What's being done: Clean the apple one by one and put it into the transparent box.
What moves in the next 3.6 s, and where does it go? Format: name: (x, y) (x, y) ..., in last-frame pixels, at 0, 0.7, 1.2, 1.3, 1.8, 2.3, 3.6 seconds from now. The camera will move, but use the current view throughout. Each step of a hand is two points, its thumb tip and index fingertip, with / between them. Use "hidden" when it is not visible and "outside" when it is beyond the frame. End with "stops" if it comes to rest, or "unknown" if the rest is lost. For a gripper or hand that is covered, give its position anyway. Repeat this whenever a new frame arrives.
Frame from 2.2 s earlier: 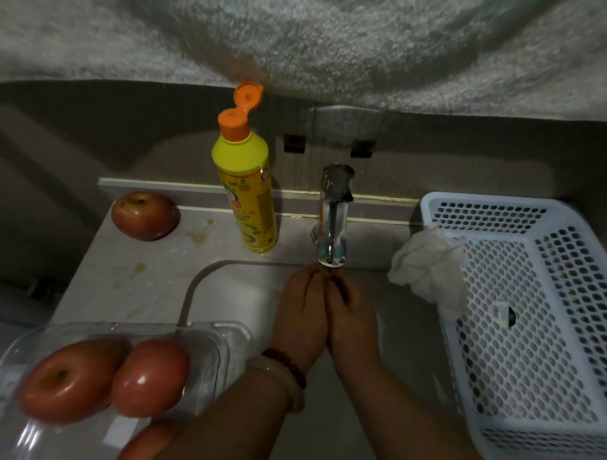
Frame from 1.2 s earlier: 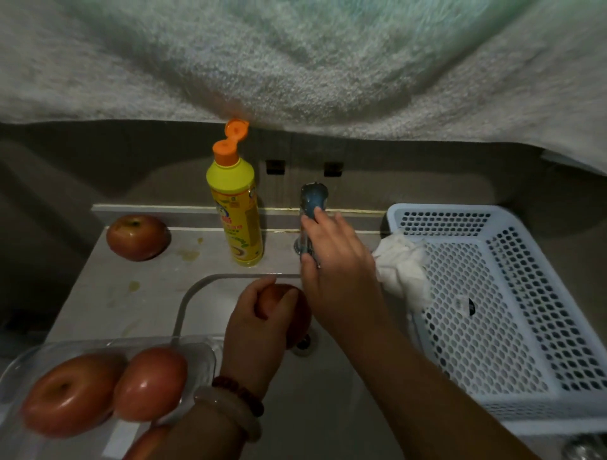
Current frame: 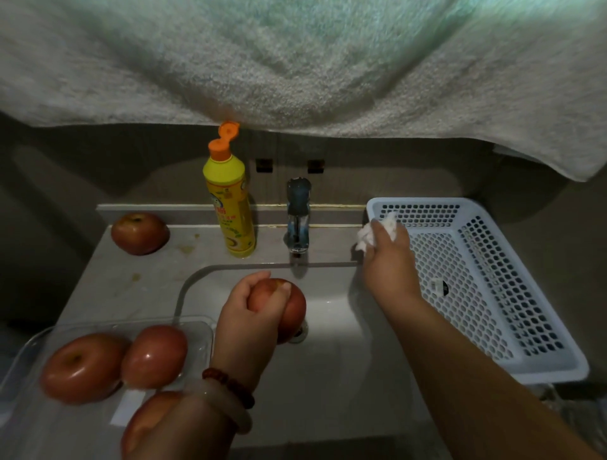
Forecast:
large red apple: (276, 308) (259, 289) (229, 283) (237, 287) (231, 282) (234, 273) (241, 267)
crumpled white tissue: (377, 236) (280, 276) (247, 273) (274, 257) (272, 250) (269, 247) (259, 253)
left hand: (286, 283)/(270, 265) (260, 264)/(258, 246) (223, 245)/(246, 233) (224, 261)/(241, 232) (227, 255)/(234, 228) (231, 246)/(236, 209) (230, 242)/(247, 230)
right hand: (369, 244)/(371, 217) (266, 276)/(273, 246) (236, 266)/(243, 240) (279, 248)/(266, 235) (282, 247)/(264, 224) (297, 230)/(280, 211) (237, 256)/(251, 226)

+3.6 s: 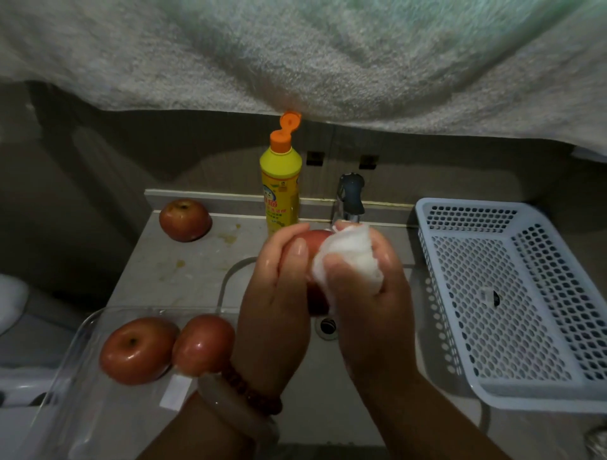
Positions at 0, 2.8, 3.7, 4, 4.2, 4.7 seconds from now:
large red apple: (315, 268) (338, 289) (348, 285) (332, 280) (348, 284) (370, 258)
crumpled white tissue: (349, 258) (390, 287) (408, 275) (380, 299) (406, 281) (428, 259)
left hand: (302, 241)/(315, 228) (362, 268)/(359, 249) (370, 256)/(361, 216) (369, 253)/(353, 232) (389, 282)/(362, 228) (354, 248)/(345, 236)
right hand: (322, 258)/(328, 226) (367, 273)/(367, 235) (384, 283)/(394, 227) (356, 294)/(370, 253) (377, 283)/(377, 231) (394, 263)/(411, 210)

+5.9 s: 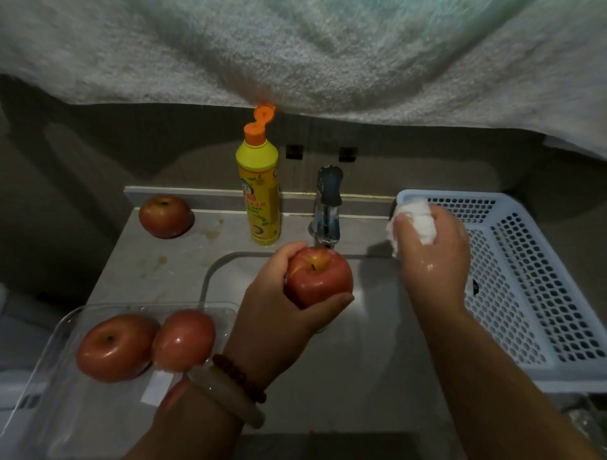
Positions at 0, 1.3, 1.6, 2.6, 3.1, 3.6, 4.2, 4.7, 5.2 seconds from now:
large red apple: (319, 279) (314, 282) (283, 304) (242, 328) (202, 338) (156, 369) (155, 377) (155, 404) (133, 424)
red apple: (117, 347) (117, 347) (117, 347) (117, 347) (117, 347) (117, 347) (113, 343) (100, 345) (88, 351)
red apple: (173, 398) hidden hidden (162, 430) (73, 440) (41, 441) (19, 452) stops
crumpled white tissue: (413, 223) (393, 229) (412, 243) stops
left hand: (355, 303)/(321, 243) (349, 311)/(314, 242) (319, 334)/(285, 269) (215, 440)/(186, 378) (134, 444)/(105, 393) (107, 441)/(84, 393) (129, 359)/(109, 312) (111, 366)/(80, 306) (101, 387)/(72, 321)
right hand: (401, 214)/(415, 200) (389, 226)/(395, 203) (288, 275)/(299, 238) (218, 331)/(240, 286) (170, 354)/(204, 287) (110, 413)/(146, 325) (115, 431)/(149, 330) outside/(136, 362) outside/(116, 383)

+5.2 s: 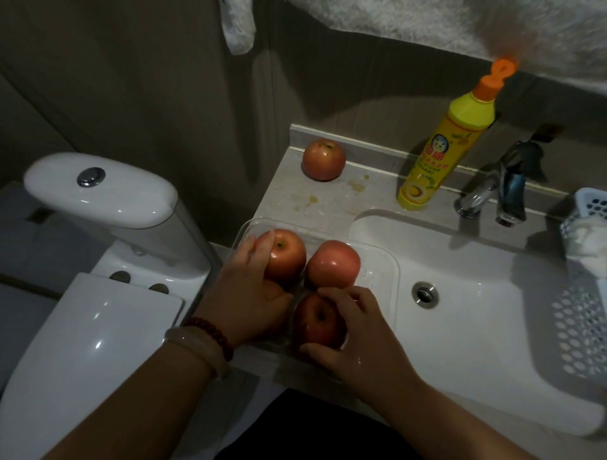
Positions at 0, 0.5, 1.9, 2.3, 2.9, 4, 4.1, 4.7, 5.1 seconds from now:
small red apple: (323, 159) (323, 159) (323, 159) (323, 159) (320, 160) (392, 223) (415, 249) (468, 267) (467, 260)
left hand: (295, 287)/(275, 227) (289, 286)/(275, 225) (289, 285)/(281, 233) (297, 281)/(283, 231) (305, 267)/(298, 234) (371, 234)/(353, 191) (429, 254)/(397, 195) (514, 253)/(487, 231) (518, 240)/(482, 232)
right hand: (299, 348)/(314, 287) (335, 283)/(345, 239) (326, 291)/(325, 249) (343, 237)/(346, 214) (305, 177)/(319, 135) (370, 241)/(412, 175) (393, 275)/(436, 204) (566, 193)/(595, 144) (526, 175)/(512, 154)

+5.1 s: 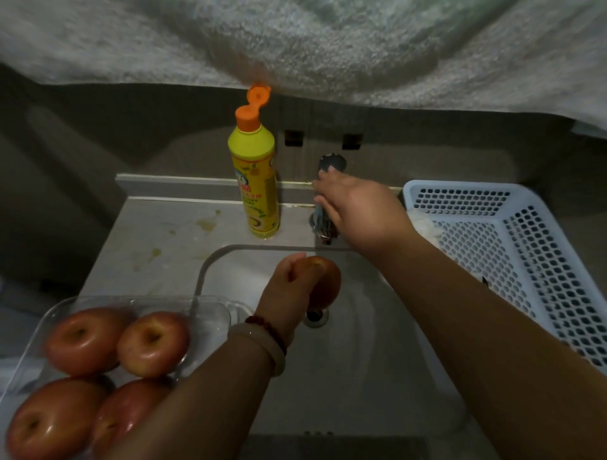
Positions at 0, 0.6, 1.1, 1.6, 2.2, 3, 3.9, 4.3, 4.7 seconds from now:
small red apple: (315, 282) (326, 269) (326, 266) (324, 267) (322, 270) (322, 271) (311, 272) (316, 268) (319, 271)
left hand: (328, 261)/(313, 253) (336, 258)/(323, 243) (325, 251)/(325, 239) (323, 248)/(326, 240) (313, 247)/(329, 250) (319, 242)/(325, 250) (316, 249)/(332, 255) (314, 243)/(323, 247) (311, 242)/(316, 245)
right hand: (319, 194)/(309, 174) (320, 182)/(312, 174) (323, 184)/(319, 170) (326, 190)/(323, 161) (310, 254)/(312, 250) (323, 249)/(312, 254) (312, 259)/(305, 254) (317, 246)/(312, 247) (320, 244)/(311, 252)

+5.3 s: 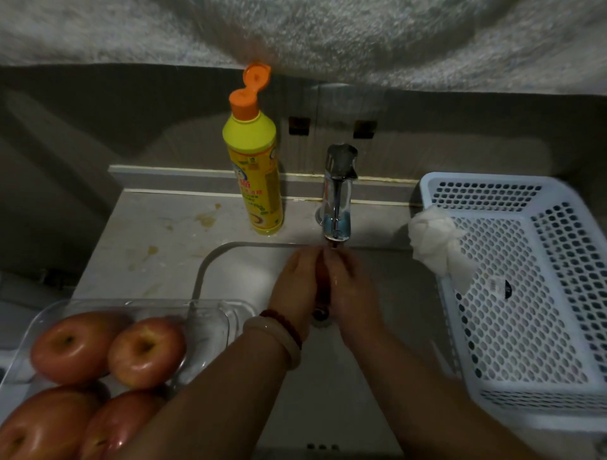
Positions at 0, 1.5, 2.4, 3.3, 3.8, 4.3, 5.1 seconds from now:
small red apple: (322, 274) (329, 276) (327, 278) (278, 271) (227, 276) (203, 273) (220, 281)
yellow dish soap bottle: (255, 167) (255, 167) (255, 167) (255, 167) (259, 168) (260, 156) (379, 221)
chrome faucet handle: (341, 161) (341, 161) (341, 161) (341, 166) (329, 169) stops
left hand: (320, 247)/(336, 252) (328, 256)/(333, 249) (311, 246)/(332, 256) (275, 230)/(267, 234) (220, 233)/(214, 243) (185, 231)/(191, 233) (203, 237)/(215, 237)
right hand: (326, 248)/(321, 249) (330, 251)/(320, 252) (325, 264)/(320, 253) (336, 215)/(340, 180) (210, 159)/(271, 125) (202, 149)/(256, 96) (315, 264)/(287, 200)

